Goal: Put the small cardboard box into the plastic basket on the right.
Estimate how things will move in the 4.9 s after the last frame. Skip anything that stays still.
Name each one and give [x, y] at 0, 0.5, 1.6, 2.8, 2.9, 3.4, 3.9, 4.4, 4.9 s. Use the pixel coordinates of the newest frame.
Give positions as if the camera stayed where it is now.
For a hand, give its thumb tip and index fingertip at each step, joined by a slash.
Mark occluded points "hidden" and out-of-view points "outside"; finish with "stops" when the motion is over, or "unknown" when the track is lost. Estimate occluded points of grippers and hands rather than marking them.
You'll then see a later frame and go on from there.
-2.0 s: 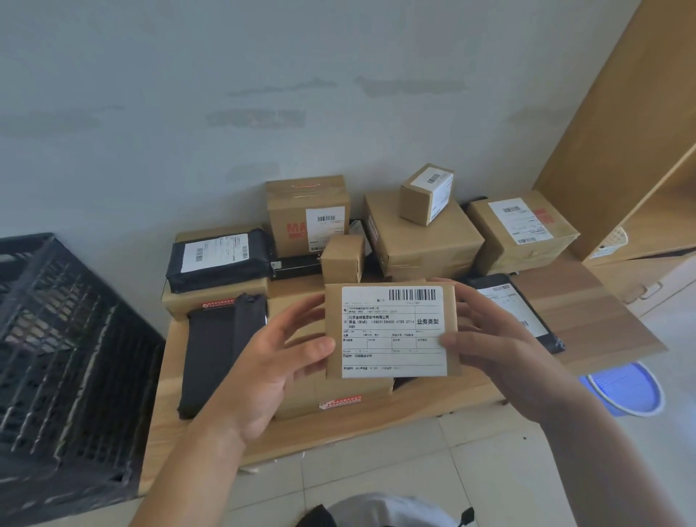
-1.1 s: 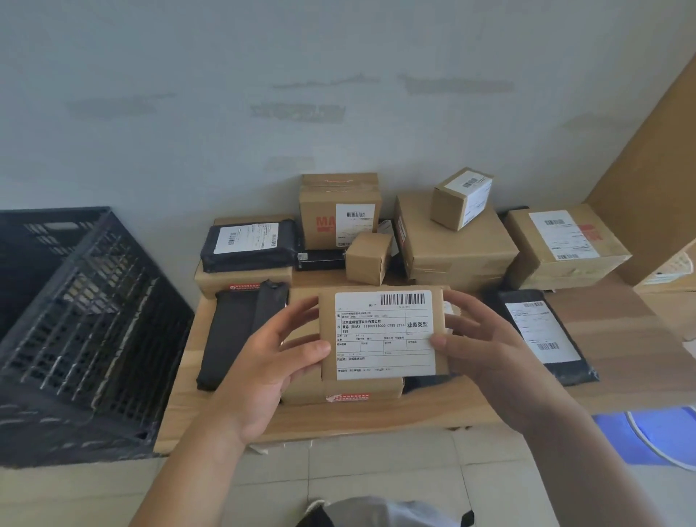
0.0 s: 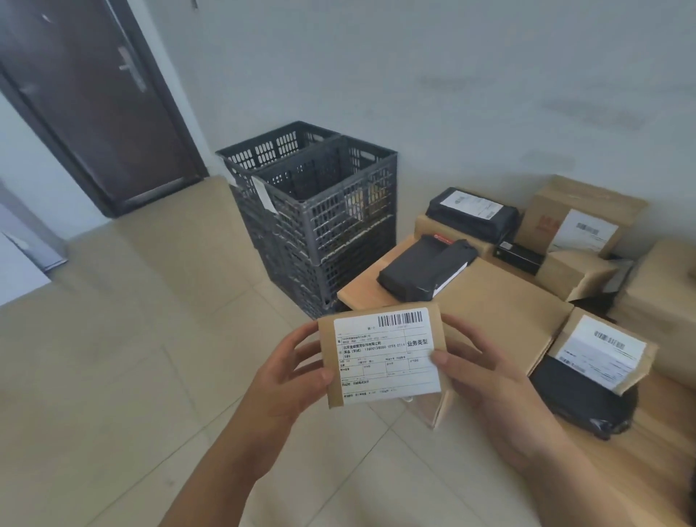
small cardboard box with white label: [383, 354] [186, 365] [162, 223] [249, 141] [264, 140] [320, 170] [349, 179] stops
left hand: [337, 378]/[333, 328] [113, 405]/[140, 351] [121, 225]/[135, 215] [233, 145]/[248, 125] [249, 144]/[263, 124] [304, 160]/[307, 142] stops
right hand: [427, 365]/[434, 319] [208, 361]/[245, 314] [171, 214]/[190, 202] [244, 145]/[261, 129] [260, 145]/[277, 129] [315, 172]/[333, 164] [344, 185]/[357, 172] [348, 187]/[357, 178] [347, 190]/[357, 175]

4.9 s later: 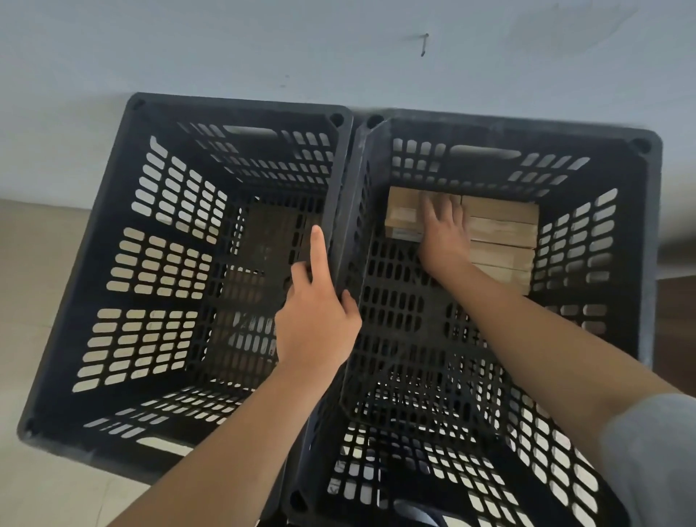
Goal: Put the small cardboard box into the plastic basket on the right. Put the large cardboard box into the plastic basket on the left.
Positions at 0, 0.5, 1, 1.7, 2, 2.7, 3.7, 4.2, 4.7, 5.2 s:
left hand: [345, 289]/[310, 225] [343, 291]/[309, 224] [305, 442]/[306, 385] outside outside outside outside outside unknown
right hand: [429, 244]/[428, 191] [431, 296]/[471, 247] outside unknown

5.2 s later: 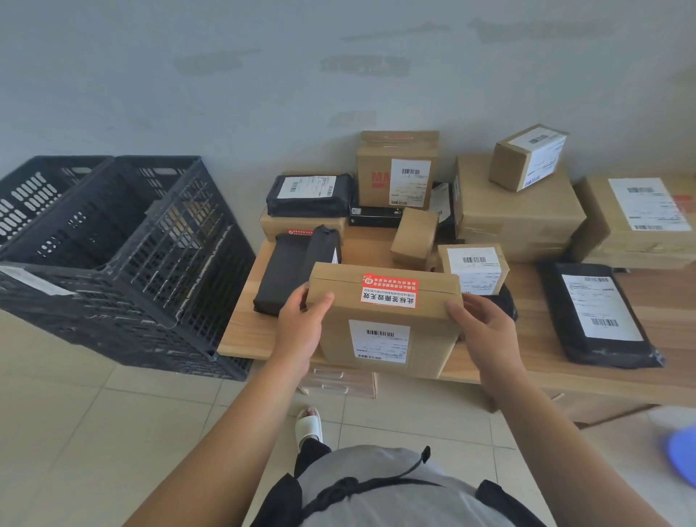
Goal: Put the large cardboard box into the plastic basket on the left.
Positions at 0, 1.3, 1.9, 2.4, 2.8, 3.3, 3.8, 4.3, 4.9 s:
large flat cardboard box with red sticker: [383, 319] [403, 224] [457, 199] [448, 191] [479, 210] [473, 216] [475, 223] [496, 246] [435, 293]
left hand: [328, 291]/[325, 281] [292, 231]/[257, 215] [409, 261]/[369, 209] [383, 247]/[366, 181] [373, 259]/[374, 185] [372, 266]/[365, 190] [383, 275]/[370, 195] [402, 300]/[390, 219] [335, 384]/[315, 284]
right hand: [450, 301]/[455, 291] [471, 217]/[482, 201] [503, 255]/[491, 247] [583, 247]/[585, 225] [623, 269]/[606, 213] [617, 275]/[592, 221] [617, 281]/[596, 228] [647, 315]/[619, 258] [578, 353]/[542, 299]

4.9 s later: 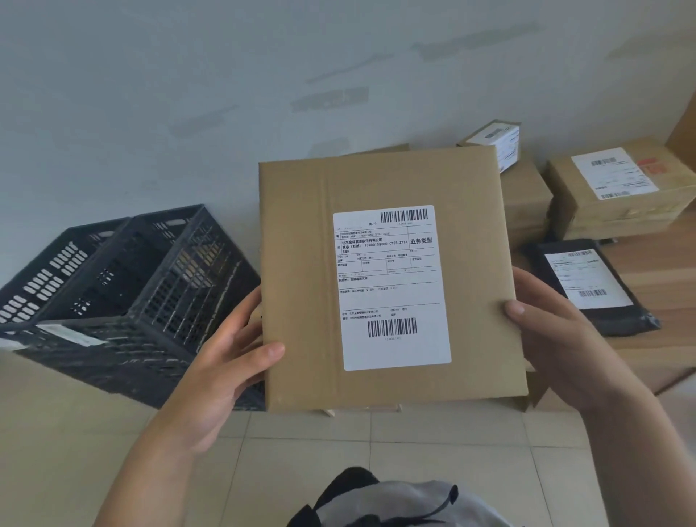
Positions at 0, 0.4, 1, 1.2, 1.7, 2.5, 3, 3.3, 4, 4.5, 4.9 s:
large flat cardboard box with red sticker: [388, 280] [285, 316] outside outside outside outside outside outside [44, 271] [89, 277] [101, 279]
left hand: [286, 356]/[276, 284] [151, 415]/[168, 331] outside outside outside outside outside outside outside [28, 273]/[35, 272] [27, 271]/[39, 275]
right hand: [506, 308]/[476, 269] [382, 340]/[359, 299] [43, 504]/[41, 485] outside outside outside outside outside [20, 284]/[34, 298] [68, 290]/[77, 299] [84, 295]/[89, 298]

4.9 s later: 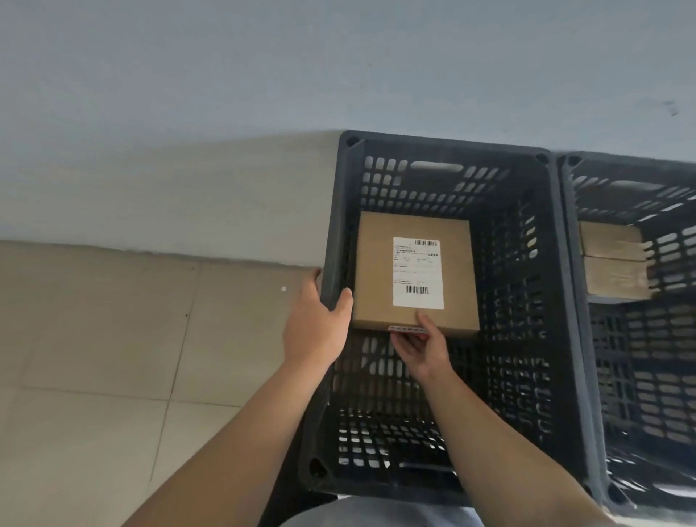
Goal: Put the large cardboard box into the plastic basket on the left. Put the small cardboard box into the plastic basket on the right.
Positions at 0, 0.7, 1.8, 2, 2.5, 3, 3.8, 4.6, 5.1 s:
left hand: [353, 284]/[326, 270] [346, 287]/[318, 270] [355, 294]/[310, 257] [385, 320]/[353, 263] outside outside outside outside outside
right hand: [411, 314]/[413, 319] [405, 304]/[405, 306] [468, 405]/[450, 394] [503, 463]/[484, 440] outside outside outside outside outside

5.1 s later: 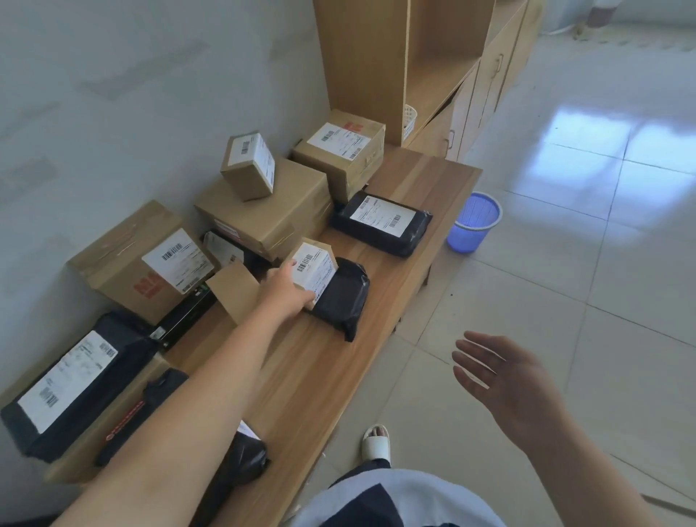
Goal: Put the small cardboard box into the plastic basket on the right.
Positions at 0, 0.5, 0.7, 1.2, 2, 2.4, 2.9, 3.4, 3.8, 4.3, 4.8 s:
small cardboard box with wraparound white label: [308, 272] [314, 274] [320, 255] [296, 231] [366, 263] [383, 264] [392, 258] [393, 262] [393, 267] [346, 442] outside
left hand: [313, 298]/[292, 261] [312, 279]/[299, 240] [310, 257]/[285, 223] [300, 239]/[253, 228] [390, 270]/[341, 252] [423, 273]/[370, 255] [431, 260]/[378, 247] [435, 265]/[387, 249] [425, 281]/[380, 262] outside unknown
right hand: [481, 341]/[462, 340] [434, 290]/[419, 291] [393, 265]/[385, 265] [317, 233]/[318, 205] [424, 234]/[385, 218] [450, 223]/[409, 207] [462, 216]/[421, 200] [459, 220]/[421, 203] [471, 230]/[425, 206] [452, 415]/[359, 381] outside

